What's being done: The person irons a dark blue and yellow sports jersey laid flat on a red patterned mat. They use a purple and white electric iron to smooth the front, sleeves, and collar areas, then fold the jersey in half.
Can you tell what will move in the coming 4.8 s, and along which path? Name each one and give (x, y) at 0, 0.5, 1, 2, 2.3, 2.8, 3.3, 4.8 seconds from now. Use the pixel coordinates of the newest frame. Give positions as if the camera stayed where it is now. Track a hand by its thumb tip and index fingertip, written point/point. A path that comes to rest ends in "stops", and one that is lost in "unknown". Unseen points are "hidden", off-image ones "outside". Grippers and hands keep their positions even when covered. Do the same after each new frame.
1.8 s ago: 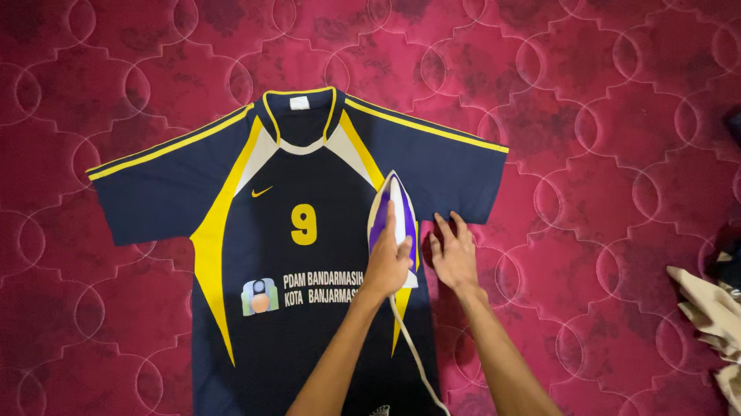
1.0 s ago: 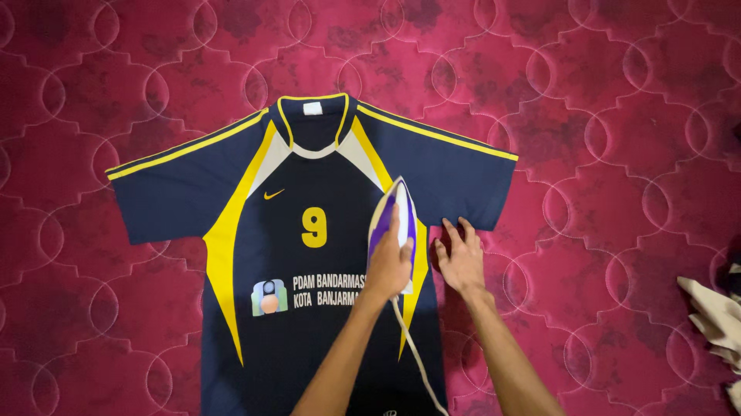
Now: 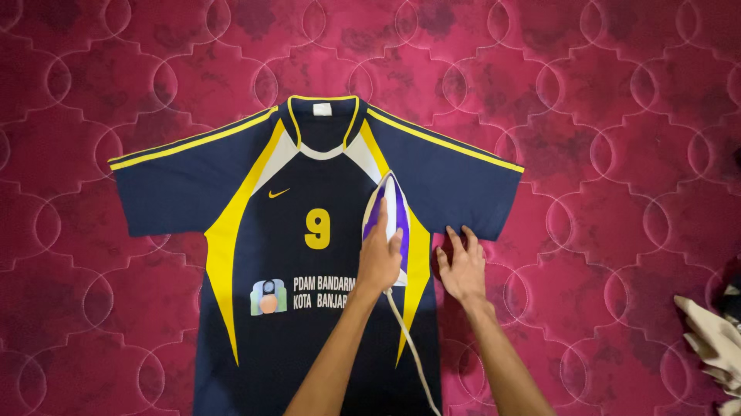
purple and white electric iron: (387, 229) (370, 194) (380, 194) (370, 157) (370, 156) (367, 152) (361, 163) (380, 213)
left hand: (400, 230)/(380, 198) (384, 192)/(363, 159) (394, 192)/(375, 158) (386, 152)/(365, 120) (385, 150)/(365, 118) (381, 145)/(361, 112) (375, 156)/(355, 124) (395, 209)/(374, 178)
right hand: (439, 252)/(449, 228) (438, 251)/(449, 229) (417, 231)/(423, 208) (414, 237)/(417, 214) (413, 237)/(418, 212) (413, 236)/(416, 212) (413, 236)/(417, 213) (443, 253)/(448, 233)

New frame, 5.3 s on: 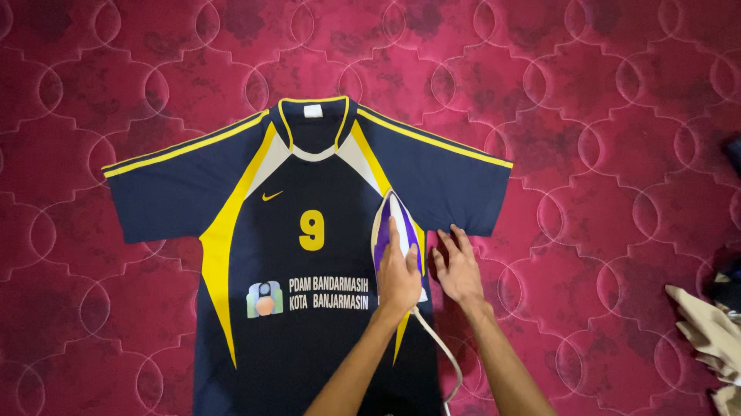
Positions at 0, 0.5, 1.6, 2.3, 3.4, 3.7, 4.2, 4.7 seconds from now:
purple and white electric iron: (397, 247) (395, 246) (369, 242) (362, 233) (338, 211) (335, 208) (331, 201) (336, 220)
left hand: (414, 248)/(388, 217) (414, 244)/(389, 212) (385, 236)/(362, 207) (376, 230)/(356, 201) (350, 203)/(331, 174) (346, 203)/(327, 174) (341, 195)/(319, 166) (348, 215)/(323, 189)
right hand: (435, 252)/(441, 230) (435, 252)/(441, 230) (436, 253)/(443, 231) (404, 246)/(409, 223) (398, 249)/(403, 226) stops

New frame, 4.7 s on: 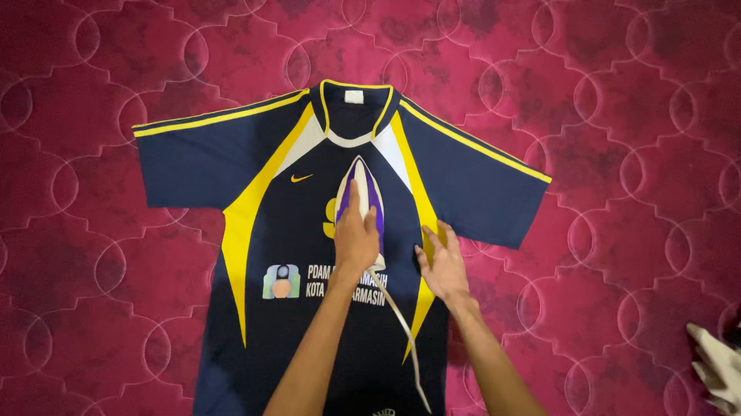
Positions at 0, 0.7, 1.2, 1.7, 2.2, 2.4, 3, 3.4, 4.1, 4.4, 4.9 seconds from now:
purple and white electric iron: (360, 214) (350, 205) (351, 215) (352, 193) (354, 192) (354, 191) (354, 205) (354, 196) (355, 191) (357, 206) (365, 204)
left hand: (374, 210)/(350, 181) (362, 197)/(338, 170) (363, 208)/(340, 180) (364, 186)/(340, 159) (367, 185)/(343, 158) (366, 184)/(341, 156) (367, 197)/(344, 169) (365, 190)/(340, 163) (368, 183)/(344, 156) (369, 198)/(346, 170) (378, 197)/(356, 169)

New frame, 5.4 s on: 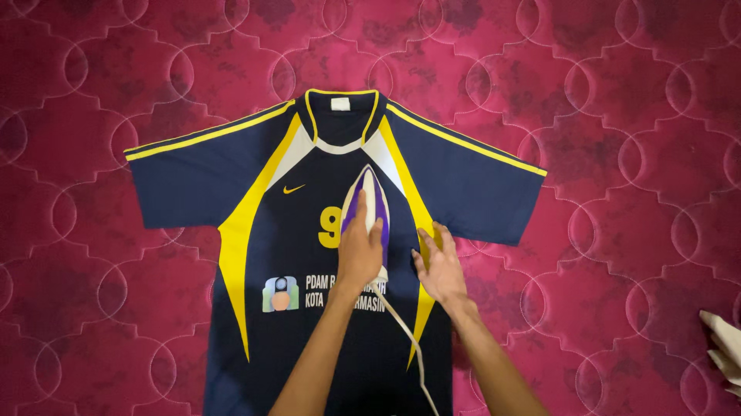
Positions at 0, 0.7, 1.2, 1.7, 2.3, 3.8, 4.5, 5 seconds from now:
purple and white electric iron: (366, 222) (369, 215) (383, 210) (391, 216) (391, 206) (396, 200) (415, 226) (425, 245)
left hand: (380, 219)/(359, 189) (385, 210)/(365, 178) (401, 207)/(382, 174) (406, 214)/(383, 185) (405, 201)/(382, 174) (410, 195)/(385, 167) (429, 218)/(405, 190) (437, 237)/(412, 208)
right hand: (414, 254)/(422, 229) (415, 254)/(421, 228) (434, 255)/(446, 232) (432, 254)/(443, 232) (433, 255)/(444, 232) (436, 259)/(444, 233) (452, 280)/(464, 257) (455, 289)/(465, 268)

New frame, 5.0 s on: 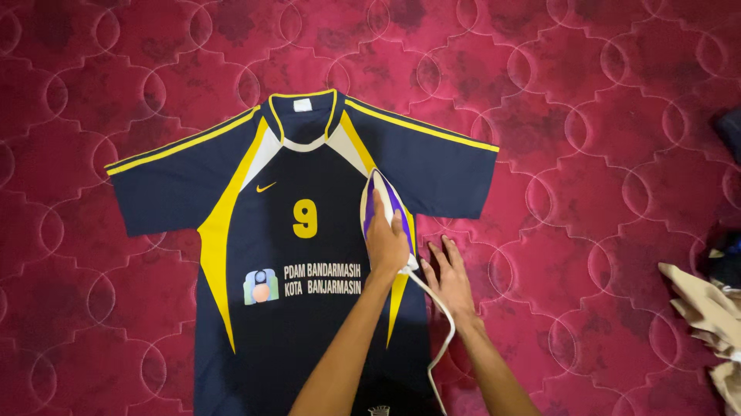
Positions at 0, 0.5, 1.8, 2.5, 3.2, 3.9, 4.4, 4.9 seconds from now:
purple and white electric iron: (387, 222) (385, 234) (342, 296) (281, 245) (273, 231) (275, 225) (270, 229) (279, 212)
left hand: (397, 213)/(372, 189) (396, 228)/(370, 204) (277, 329)/(293, 300) (219, 269)/(203, 243) (233, 260)/(212, 230) (233, 259)/(213, 230) (227, 260)/(199, 229) (243, 247)/(219, 216)
right hand: (423, 264)/(432, 244) (438, 258)/(439, 244) (344, 307)/(355, 294) (275, 236)/(282, 205) (268, 223)/(273, 194) (272, 215)/(279, 185) (266, 220)/(273, 190) (274, 200)/(278, 170)

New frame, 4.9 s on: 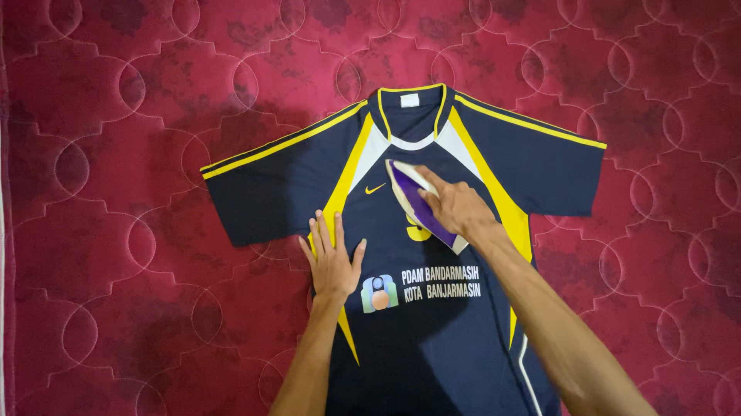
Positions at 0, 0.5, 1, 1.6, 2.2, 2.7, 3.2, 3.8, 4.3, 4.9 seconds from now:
purple and white electric iron: (425, 205) (427, 197) (424, 192) (415, 193) (413, 207) (402, 216) (388, 235) (385, 238) (382, 240) (372, 246)
left hand: (363, 242)/(334, 213) (364, 242)/(335, 213) (364, 243)/(334, 213) (363, 244)/(334, 215) (356, 246)/(324, 218) (322, 246)/(299, 222) (324, 247)/(300, 223) (321, 246)/(299, 223) (318, 248)/(296, 224) (314, 256)/(292, 230)
right hand: (423, 192)/(420, 163) (425, 183)/(420, 156) (422, 181)/(419, 153) (413, 181)/(410, 153) (408, 198)/(401, 169) (399, 211)/(390, 182) (384, 234)/(373, 208) (384, 242)/(368, 215) (379, 248)/(360, 220) (368, 255)/(348, 228)

